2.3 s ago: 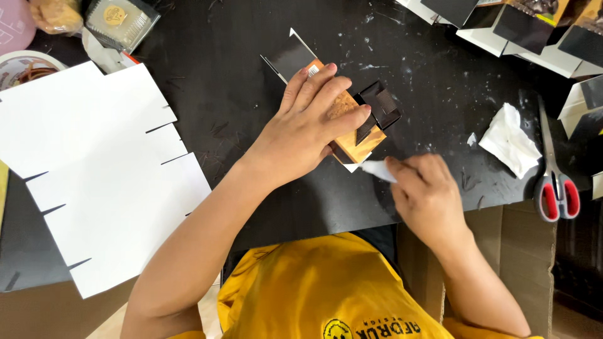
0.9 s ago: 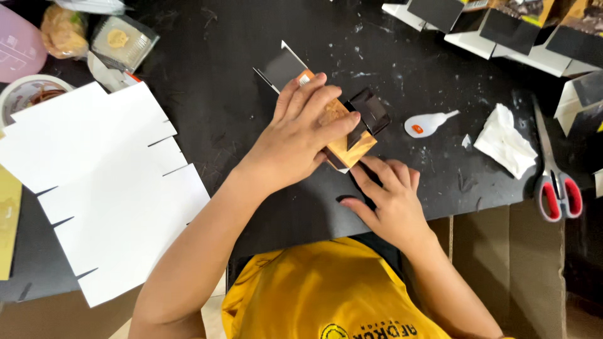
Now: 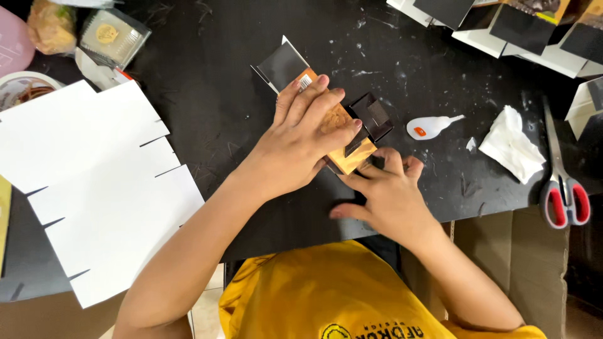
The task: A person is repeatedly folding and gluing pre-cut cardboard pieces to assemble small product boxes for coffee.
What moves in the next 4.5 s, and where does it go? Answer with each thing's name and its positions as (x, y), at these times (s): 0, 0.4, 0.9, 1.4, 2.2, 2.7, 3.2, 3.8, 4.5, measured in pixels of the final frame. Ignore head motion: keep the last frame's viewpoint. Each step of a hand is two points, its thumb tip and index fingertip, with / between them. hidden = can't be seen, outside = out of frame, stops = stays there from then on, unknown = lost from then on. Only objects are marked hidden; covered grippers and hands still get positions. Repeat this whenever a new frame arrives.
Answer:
gold and black coffee box: (327, 113) (328, 114) (328, 113) (328, 111) (364, 163) (355, 161) outside hidden hidden
left hand: (323, 153)/(354, 128) (322, 154)/(356, 127) (324, 156)/(355, 126) (325, 158)/(356, 127) (364, 226)/(331, 111) (360, 208)/(317, 106) (288, 146)/(277, 82) (314, 132)/(278, 83) outside
right hand: (332, 216)/(342, 179) (331, 206)/(340, 174) (325, 200)/(335, 169) (343, 205)/(341, 174) (390, 205)/(409, 192) (376, 218)/(418, 179) outside (310, 185)/(300, 150) (323, 182)/(312, 154)

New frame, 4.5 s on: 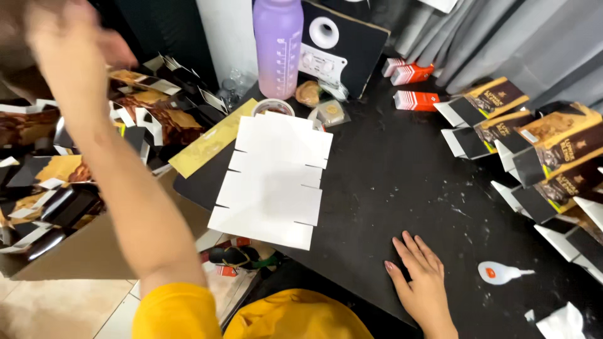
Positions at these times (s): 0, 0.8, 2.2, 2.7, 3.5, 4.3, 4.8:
purple water bottle: (278, 45) (278, 45) (80, 87) (88, 100) (87, 75) (59, 64) (42, 13)
left hand: (96, 30)/(89, 30) (296, 55)/(243, 9) (95, 82)/(63, 93) (104, 97)/(69, 106) (112, 82)/(65, 79) (89, 63)/(26, 59) outside/(18, 11)

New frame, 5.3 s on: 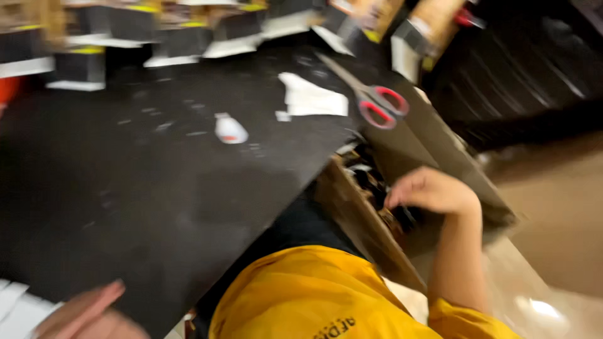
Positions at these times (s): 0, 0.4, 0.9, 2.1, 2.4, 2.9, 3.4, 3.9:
coffee box with bean print: hidden hidden hidden (171, 265) (128, 234) (141, 223) (159, 211) (158, 215)
right hand: (390, 199)/(386, 206) (344, 234)/(345, 230) (336, 179)/(337, 181) (222, 266)/(211, 240) (194, 244)/(210, 248) (215, 222)/(220, 187) (231, 198)/(229, 207) (211, 219)/(227, 206)

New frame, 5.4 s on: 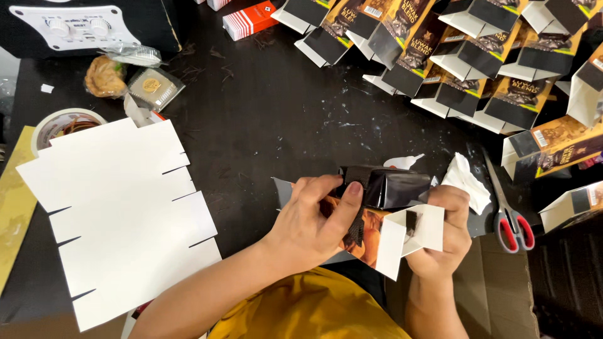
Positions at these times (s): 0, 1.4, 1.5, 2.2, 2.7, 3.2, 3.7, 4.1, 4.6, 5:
small white glue bottle: (402, 163) (402, 163) (402, 163) (402, 163) (402, 163) (403, 165) (393, 201) (371, 203) (361, 208) (371, 199)
coffee box with bean print: (369, 215) (335, 177) (328, 169) (324, 156) (323, 155) (321, 153) stops
left hand: (346, 205)/(355, 189) (322, 189)/(348, 163) (322, 171)/(345, 161) (314, 177)/(341, 155) (309, 188)/(339, 158) (314, 191)/(339, 154) stops
right hand: (404, 229)/(415, 233) (369, 214)/(356, 218) (359, 209)/(345, 204) (347, 209)/(348, 199) (342, 216)/(344, 204) (394, 172)/(405, 163) (396, 208)/(398, 198) (385, 207)/(377, 200) (378, 214)/(372, 204) (381, 206)/(377, 197)

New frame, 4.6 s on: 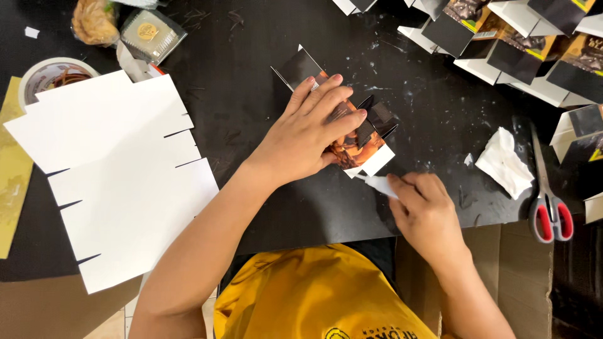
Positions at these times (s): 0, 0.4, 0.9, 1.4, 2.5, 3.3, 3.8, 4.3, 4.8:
small white glue bottle: (381, 185) (393, 175) (391, 181) (441, 156) (431, 144) stops
left hand: (330, 158)/(360, 120) (329, 157)/(360, 120) (329, 159)/(360, 119) (331, 160)/(362, 121) (333, 162)/(367, 123) (333, 162)/(366, 127) (334, 164)/(363, 132) (331, 160)/(361, 125) (341, 157)/(370, 124)
right hand: (398, 191)/(393, 180) (403, 183)/(400, 173) (400, 186)/(399, 176) (431, 162)/(439, 154) (331, 190)/(347, 161) (342, 212)/(352, 170) (337, 215)/(349, 167) (346, 211)/(346, 167) (358, 198)/(351, 166)

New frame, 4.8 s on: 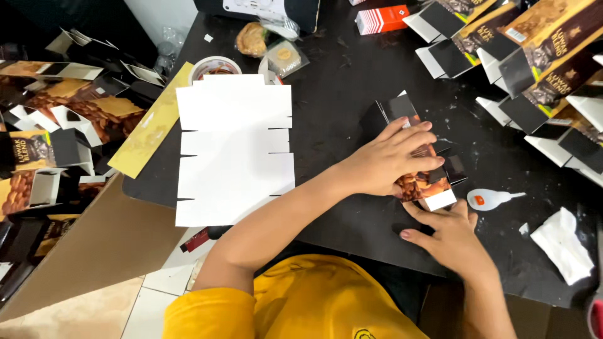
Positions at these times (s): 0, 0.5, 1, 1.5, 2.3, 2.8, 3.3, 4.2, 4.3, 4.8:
coffee box with bean print: (417, 156) (419, 154) (420, 153) (420, 153) (418, 151) (419, 151) (416, 155) (450, 210) (452, 212) (458, 232)
left hand: (399, 191)/(435, 165) (405, 188)/(439, 163) (407, 187)/(440, 161) (405, 184)/(439, 158) (406, 184)/(439, 157) (407, 183)/(439, 157) (411, 179)/(439, 162) (450, 244)/(485, 191) (451, 243)/(488, 200) (460, 261)/(484, 228)
right hand: (403, 235)/(405, 206) (398, 226)/(404, 205) (396, 220)/(409, 203) (401, 225)/(405, 202) (400, 221)/(403, 200) (406, 218)/(410, 197) (406, 219)/(409, 200) (457, 249)/(507, 211) (470, 250)/(506, 216) (509, 258)/(530, 220)

